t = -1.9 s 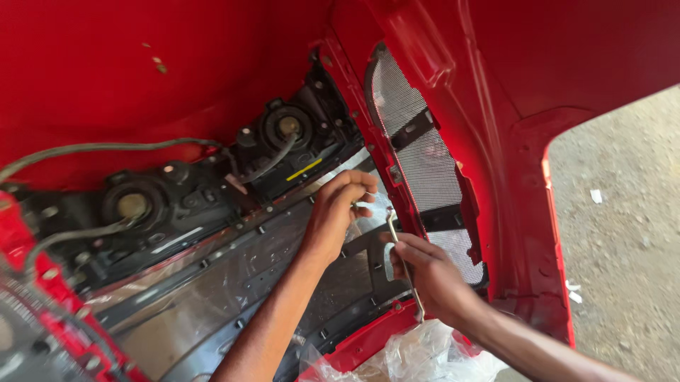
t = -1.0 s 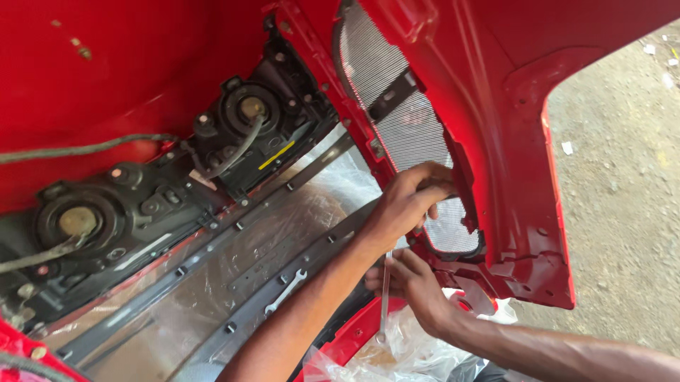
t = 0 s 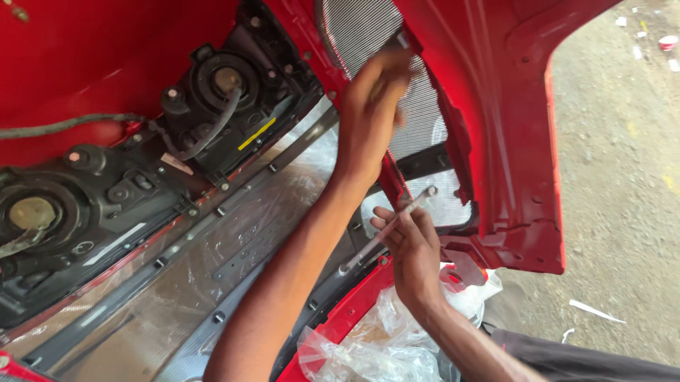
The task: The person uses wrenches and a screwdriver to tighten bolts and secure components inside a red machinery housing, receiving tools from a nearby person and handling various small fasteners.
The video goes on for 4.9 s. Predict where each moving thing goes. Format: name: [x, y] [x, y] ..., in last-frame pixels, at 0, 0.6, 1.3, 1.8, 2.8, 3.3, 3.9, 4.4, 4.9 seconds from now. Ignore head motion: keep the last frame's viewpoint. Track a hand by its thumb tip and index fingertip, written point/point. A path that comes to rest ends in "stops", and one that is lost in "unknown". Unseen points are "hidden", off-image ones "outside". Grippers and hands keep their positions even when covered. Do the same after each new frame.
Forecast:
long silver ring wrench: [387, 230] [393, 235] [400, 229] [428, 249] [445, 244] [433, 247] [407, 264] [411, 246] [390, 218]
left hand: [402, 84]/[411, 70] [450, 193]/[443, 186] [448, 189]/[448, 188] [447, 190]/[453, 184] [450, 191]/[452, 185] [445, 190]/[452, 188] [447, 207]/[457, 196] [441, 192]/[437, 194] [442, 182]/[435, 185]
right hand: [406, 214]/[398, 208] [418, 218]/[410, 210] [430, 213]/[420, 210] [441, 224]/[425, 220] [449, 229]/[432, 231] [435, 237]/[424, 245] [414, 246]/[402, 252] [426, 230]/[410, 225] [415, 206]/[403, 207]

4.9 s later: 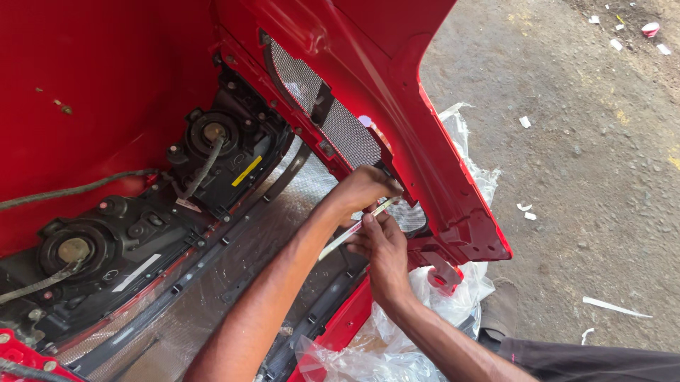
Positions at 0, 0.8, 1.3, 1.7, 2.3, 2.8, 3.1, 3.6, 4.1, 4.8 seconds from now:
long silver ring wrench: [353, 230] [390, 249] [389, 259] [348, 214] [410, 252] [344, 203] [420, 247] [420, 244] [400, 267] [385, 276]
left hand: [399, 192]/[397, 196] [400, 195]/[402, 198] [404, 204]/[405, 208] [371, 184]/[392, 190] [383, 198]/[391, 202] [375, 192]/[388, 195] [387, 197]/[399, 199] [396, 198]/[401, 202] stops
right hand: [371, 216]/[364, 219] [394, 243]/[390, 237] [398, 246]/[387, 246] [366, 208]/[358, 210] [410, 240]/[399, 243] [364, 201]/[355, 200] [411, 237]/[402, 236] [419, 241]/[409, 239] [401, 258]/[391, 255] [384, 264]/[376, 268]

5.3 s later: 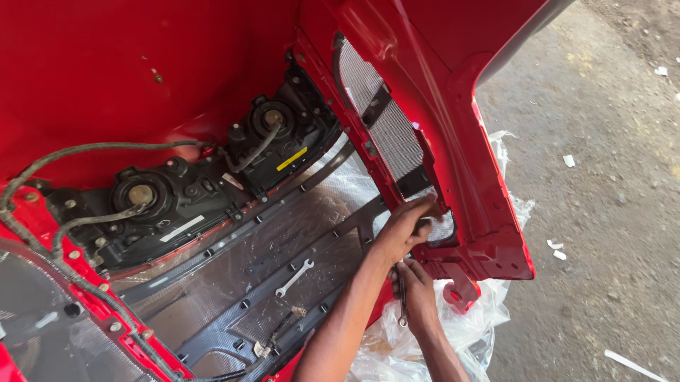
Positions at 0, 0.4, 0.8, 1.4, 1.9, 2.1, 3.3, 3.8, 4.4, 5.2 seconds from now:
long silver ring wrench: [402, 278] [403, 273] [408, 269] [413, 270] [409, 272] stops
left hand: [431, 206]/[436, 203] [406, 202]/[412, 198] [387, 208]/[390, 207] [425, 199]/[431, 202] stops
right hand: [402, 264]/[393, 264] [405, 263]/[397, 261] [410, 255]/[399, 250] [420, 254]/[411, 248] [416, 257]/[407, 252] [415, 256]/[406, 251] [412, 255]/[401, 251] [410, 256]/[400, 252] stops

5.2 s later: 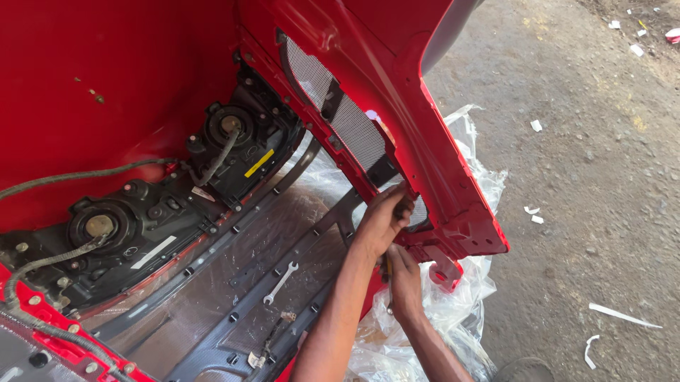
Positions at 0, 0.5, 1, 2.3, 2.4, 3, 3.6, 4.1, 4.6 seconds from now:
long silver ring wrench: [391, 265] [393, 254] [370, 214] [374, 213] [360, 206] [380, 230] [353, 196] [371, 187] [397, 242]
left hand: [402, 191]/[406, 191] [394, 186]/[400, 191] [398, 166]/[402, 170] [399, 134]/[391, 140] [396, 133]/[392, 137] [392, 130]/[388, 137] [391, 127]/[387, 143] [354, 131]/[352, 142] [411, 148]/[387, 160]
right hand: [393, 249]/[381, 248] [400, 237]/[394, 236] [393, 202]/[388, 197] [383, 211]/[373, 201] [375, 201]/[363, 196] [398, 197]/[382, 201] [373, 185]/[360, 184] [387, 181]/[371, 179] [401, 209]/[389, 215]

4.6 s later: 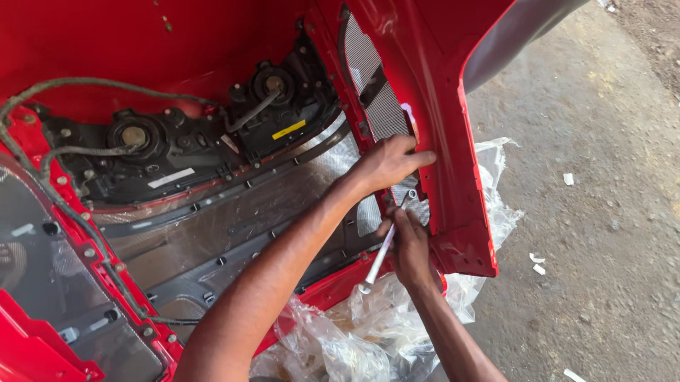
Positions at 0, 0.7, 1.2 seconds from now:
long silver ring wrench: [388, 240] [390, 184] [376, 237]
right hand: [402, 211]/[390, 213] [393, 174]/[393, 167] [396, 212]/[387, 216]

